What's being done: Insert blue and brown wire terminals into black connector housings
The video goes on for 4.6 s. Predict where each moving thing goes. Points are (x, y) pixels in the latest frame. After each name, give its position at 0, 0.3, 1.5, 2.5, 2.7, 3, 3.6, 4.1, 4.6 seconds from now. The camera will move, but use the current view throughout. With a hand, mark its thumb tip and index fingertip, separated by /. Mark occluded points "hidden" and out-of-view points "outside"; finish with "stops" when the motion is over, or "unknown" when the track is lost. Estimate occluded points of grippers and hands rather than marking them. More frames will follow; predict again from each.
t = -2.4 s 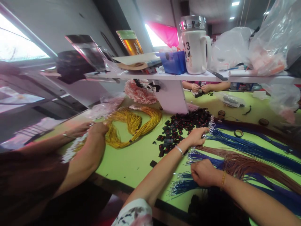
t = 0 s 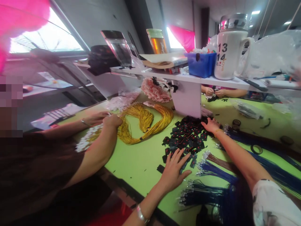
pile of black connector housings: (185, 138) (183, 139) (186, 139) (186, 140) (186, 141) (185, 140) (184, 141) (185, 144) (184, 148)
left hand: (188, 171)/(190, 155) (182, 167)/(185, 155) (179, 181)/(185, 169) (178, 181)/(184, 169) (178, 180)/(185, 169) (179, 180)/(185, 169) (179, 180)/(186, 172) (184, 176)/(194, 167) (193, 183)/(198, 173)
right hand: (202, 122)/(209, 119) (194, 127)/(198, 121) (205, 119)/(202, 115) (205, 122)/(203, 120) (207, 123)/(204, 121) (200, 124)/(202, 121) (208, 139)/(206, 133) (216, 146)/(214, 141) (214, 183)/(215, 184)

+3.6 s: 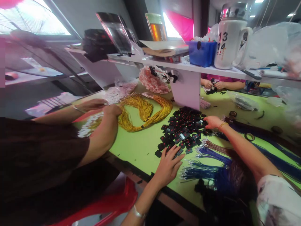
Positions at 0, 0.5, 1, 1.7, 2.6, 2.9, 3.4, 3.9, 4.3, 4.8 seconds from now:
bundle of blue wires: (202, 172) (202, 172) (201, 171) (213, 177) (207, 176) (201, 177) (198, 175) stops
black connector housing: hidden hidden hidden hidden hidden hidden (187, 152) (178, 153) (178, 156) (191, 169)
left hand: (179, 162)/(185, 156) (183, 158)/(192, 151) (192, 163)/(196, 156) (203, 179)/(207, 174) (201, 178)/(200, 176) (195, 173)/(195, 172) (190, 155)/(191, 152) (180, 156)/(179, 150) (179, 159)/(178, 151) (192, 169)/(193, 162)
right hand: (206, 129)/(204, 123) (213, 134)/(211, 130) (210, 164)/(211, 166) (219, 161)/(220, 159) (209, 166)/(208, 166) (208, 175)/(209, 176) (210, 174)/(210, 175) (207, 175)/(208, 176) (204, 174)/(206, 176) (199, 174)/(201, 176)

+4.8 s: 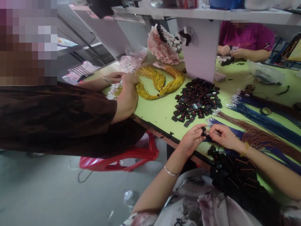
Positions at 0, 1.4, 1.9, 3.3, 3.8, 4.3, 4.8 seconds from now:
black connector housing: (204, 131) (205, 133) (206, 135) (209, 133) stops
blue wire with terminal: (209, 132) (210, 134) (209, 136) (218, 136) hidden hidden hidden
brown wire with terminal: hidden hidden hidden (220, 117) (217, 124) (214, 130) (214, 131)
left hand: (204, 130)/(205, 126) (207, 132)/(205, 129) (207, 132)/(206, 132) (211, 132)/(209, 129) (210, 130)/(209, 127) (209, 130)/(209, 126) (212, 132)/(210, 128)
right hand: (210, 135)/(212, 138) (211, 135)/(212, 138) (211, 137)/(212, 140) (220, 120)/(221, 121) (215, 126)/(216, 129) (216, 133)/(218, 136) (216, 133)/(217, 137)

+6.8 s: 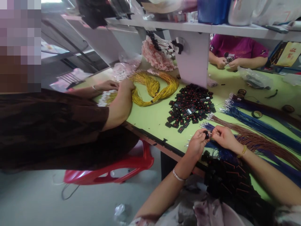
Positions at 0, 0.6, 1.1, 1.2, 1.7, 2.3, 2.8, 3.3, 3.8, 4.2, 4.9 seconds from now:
black connector housing: (206, 134) (208, 135) (211, 140) (245, 160) hidden hidden hidden hidden hidden hidden hidden
black connector housing: hidden hidden hidden hidden hidden (179, 131) (189, 132) (201, 135) stops
blue wire with terminal: hidden hidden hidden hidden hidden hidden (203, 132) (206, 135) (207, 138) (205, 138) (212, 140)
left hand: (208, 134)/(206, 130) (210, 136)/(208, 132) (219, 143)/(219, 138) (240, 165)/(243, 157) (201, 140)/(203, 136) (182, 132)/(181, 128) (191, 131)/(190, 126) (201, 134)/(202, 129) (205, 135)/(204, 132) stops
right hand: (214, 135)/(215, 137) (213, 136)/(214, 139) (215, 130)/(217, 135) (214, 132)/(216, 135) (208, 142)/(209, 144) (209, 141)/(211, 143) (204, 138)/(205, 139) (208, 137)/(210, 140) (207, 139)/(209, 142) (206, 140)/(208, 143) (221, 127)/(221, 129)

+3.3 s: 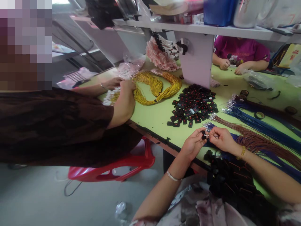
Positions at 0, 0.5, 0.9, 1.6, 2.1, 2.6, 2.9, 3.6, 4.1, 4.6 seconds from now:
black connector housing: (204, 134) (206, 136) (205, 137) (204, 136) (205, 136) (206, 136) (206, 135) (208, 135) (209, 135) (212, 137)
blue wire with terminal: (209, 134) (209, 137) (208, 137) (214, 140) (215, 139) (216, 139) (216, 138) hidden hidden hidden
brown wire with terminal: hidden hidden hidden (221, 124) (222, 124) (215, 121) (214, 121) (214, 133) stops
left hand: (204, 134)/(205, 129) (208, 135)/(207, 132) (208, 136)/(206, 133) (206, 135)/(206, 132) (207, 135)/(206, 132) (208, 135)/(207, 132) (208, 134)/(207, 131) (209, 134)/(209, 130) (211, 135)/(210, 131) (214, 134)/(211, 133)
right hand: (211, 137)/(212, 139) (210, 138)/(212, 141) (209, 139)/(211, 143) (223, 127)/(223, 129) (223, 127)/(225, 130) (215, 125)/(216, 127) (214, 123)/(215, 125) (215, 137)/(217, 140) (214, 137)/(217, 140) (216, 135)/(217, 139)

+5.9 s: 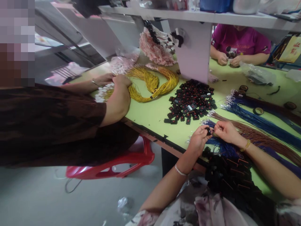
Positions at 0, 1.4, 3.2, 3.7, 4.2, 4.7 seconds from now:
black connector housing: hidden hidden hidden (198, 131) (202, 133) (203, 136)
right hand: (215, 131)/(217, 134) (216, 132)/(218, 136) (206, 136)/(208, 138) (206, 135)/(209, 138) (207, 135)/(210, 139) (206, 137)/(209, 141)

